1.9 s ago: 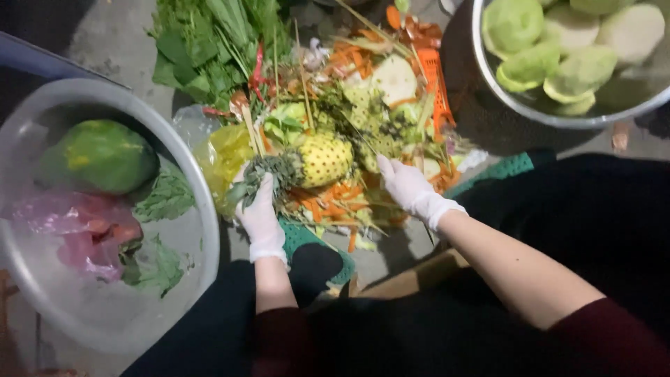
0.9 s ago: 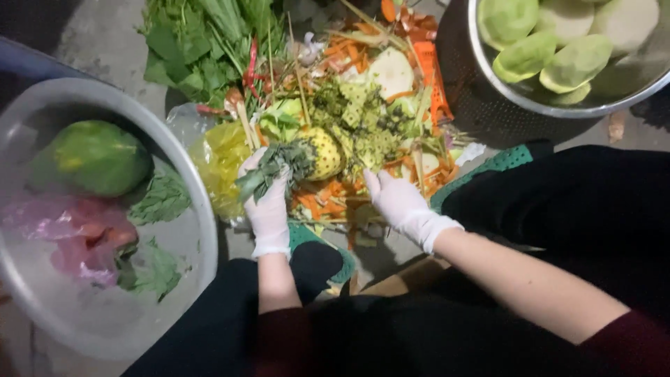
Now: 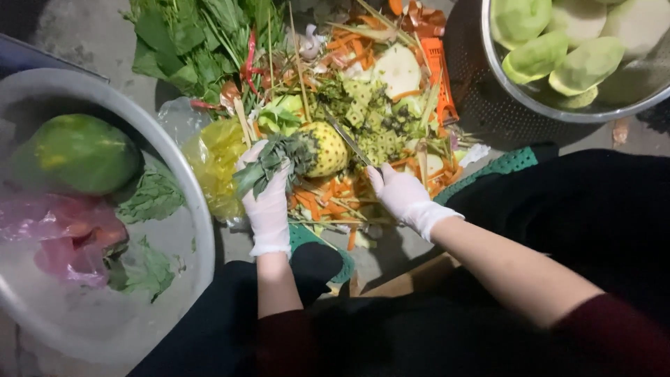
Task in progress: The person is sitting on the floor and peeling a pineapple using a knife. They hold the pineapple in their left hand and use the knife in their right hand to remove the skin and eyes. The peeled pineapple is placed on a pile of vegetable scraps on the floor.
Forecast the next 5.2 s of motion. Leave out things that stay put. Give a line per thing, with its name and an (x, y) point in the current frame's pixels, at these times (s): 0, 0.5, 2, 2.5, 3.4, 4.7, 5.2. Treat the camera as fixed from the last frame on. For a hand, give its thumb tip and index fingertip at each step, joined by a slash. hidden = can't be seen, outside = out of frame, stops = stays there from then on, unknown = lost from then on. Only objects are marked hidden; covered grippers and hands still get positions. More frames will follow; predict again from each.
pineapple with leafy crown: (310, 152) (307, 155) (315, 154) (319, 169) (314, 163) (303, 167) (309, 163)
kitchen knife: (349, 141) (355, 153) (347, 134) (361, 137) (352, 142) (400, 118) (338, 150)
left hand: (294, 161)/(265, 143) (282, 171)/(259, 155) (281, 155)/(254, 140) (293, 202)/(263, 179) (300, 187)/(281, 171) (274, 193)/(249, 171) (293, 183)/(264, 164)
right hand: (364, 163)/(378, 172) (367, 177)/(376, 189) (364, 147)/(375, 159) (386, 151)/(389, 184) (364, 156)/(377, 163) (421, 135)/(427, 161) (357, 180)/(378, 187)

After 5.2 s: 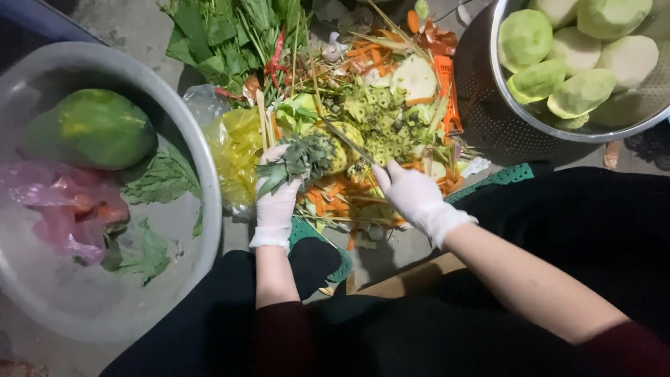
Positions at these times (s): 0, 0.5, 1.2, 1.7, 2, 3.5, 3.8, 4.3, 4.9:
pineapple with leafy crown: (322, 152) (336, 156) (331, 150) (324, 145) (327, 143) (315, 142) stops
kitchen knife: (351, 143) (360, 126) (345, 133) (367, 135) (355, 163) (370, 140) (353, 131) (366, 132) (355, 111)
left hand: (306, 169)/(281, 147) (318, 188)/(312, 163) (309, 176)/(291, 151) (306, 167)/(283, 144) (308, 153)/(279, 135) (264, 153)/(248, 175) (266, 148)/(248, 169) (262, 149)/(247, 172) (261, 150)/(246, 167)
right hand: (367, 171)/(384, 183) (379, 138)/(395, 148) (362, 155)/(381, 168) (379, 156)/(385, 156) (369, 189)/(376, 188) (382, 159)/(392, 169) (371, 158)/(384, 168) (383, 148)/(392, 162) (371, 124)/(377, 143)

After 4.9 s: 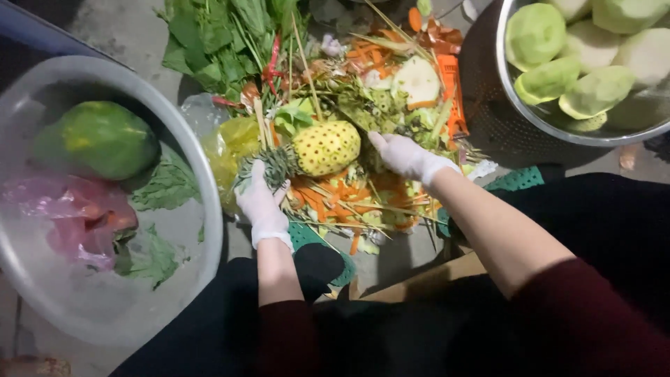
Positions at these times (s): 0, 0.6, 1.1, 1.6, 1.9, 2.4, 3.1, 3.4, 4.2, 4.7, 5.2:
pineapple with leafy crown: (316, 151) (326, 157) (324, 156) (331, 152) (329, 152) (329, 149) (327, 152) (323, 150) (320, 156) (321, 148) (323, 157)
kitchen knife: (356, 120) (369, 141) (373, 142) (364, 161) (375, 160) (356, 135) (376, 148) (360, 146) (368, 151) (381, 142) (384, 155)
left hand: (261, 164)/(248, 180) (281, 159)/(256, 171) (294, 178)/(285, 172) (327, 157)/(284, 147) (326, 161)/(301, 160) (327, 165)/(303, 164) (316, 169)/(291, 180) (312, 171)/(287, 180) (304, 158)/(287, 184) (288, 148)/(258, 176) (275, 151)/(282, 183)
right hand: (372, 134)/(379, 151) (380, 157)/(390, 166) (388, 151)/(387, 178) (385, 192)/(397, 201) (387, 181)/(397, 188) (373, 165)/(388, 175) (384, 169)/(398, 183) (381, 176)/(393, 186) (383, 171)/(390, 177) (397, 169)/(398, 176) (393, 181)/(398, 183)

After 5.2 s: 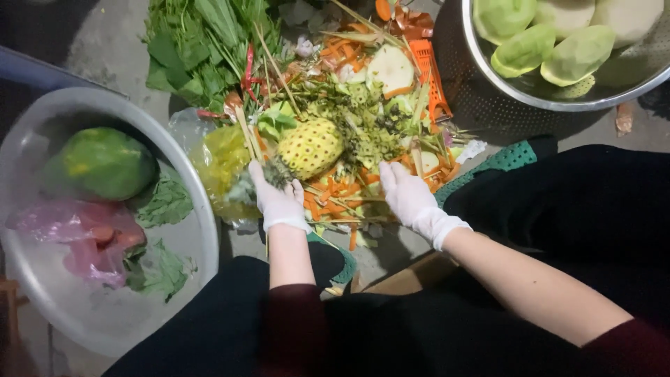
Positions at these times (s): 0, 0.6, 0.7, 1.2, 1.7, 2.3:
kitchen knife: (366, 145) (326, 136) (320, 129) (335, 128) (365, 115) (345, 136)
left hand: (252, 152)/(269, 184) (259, 162)/(283, 194) (259, 162)/(285, 195) (268, 171)/(284, 197) (276, 175)/(276, 198) (272, 172)/(260, 204)
right hand: (376, 169)/(384, 171) (351, 165)/(369, 167) (343, 154)/(362, 158) (352, 147)/(368, 154) (388, 126)/(389, 159) (367, 156)/(373, 167)

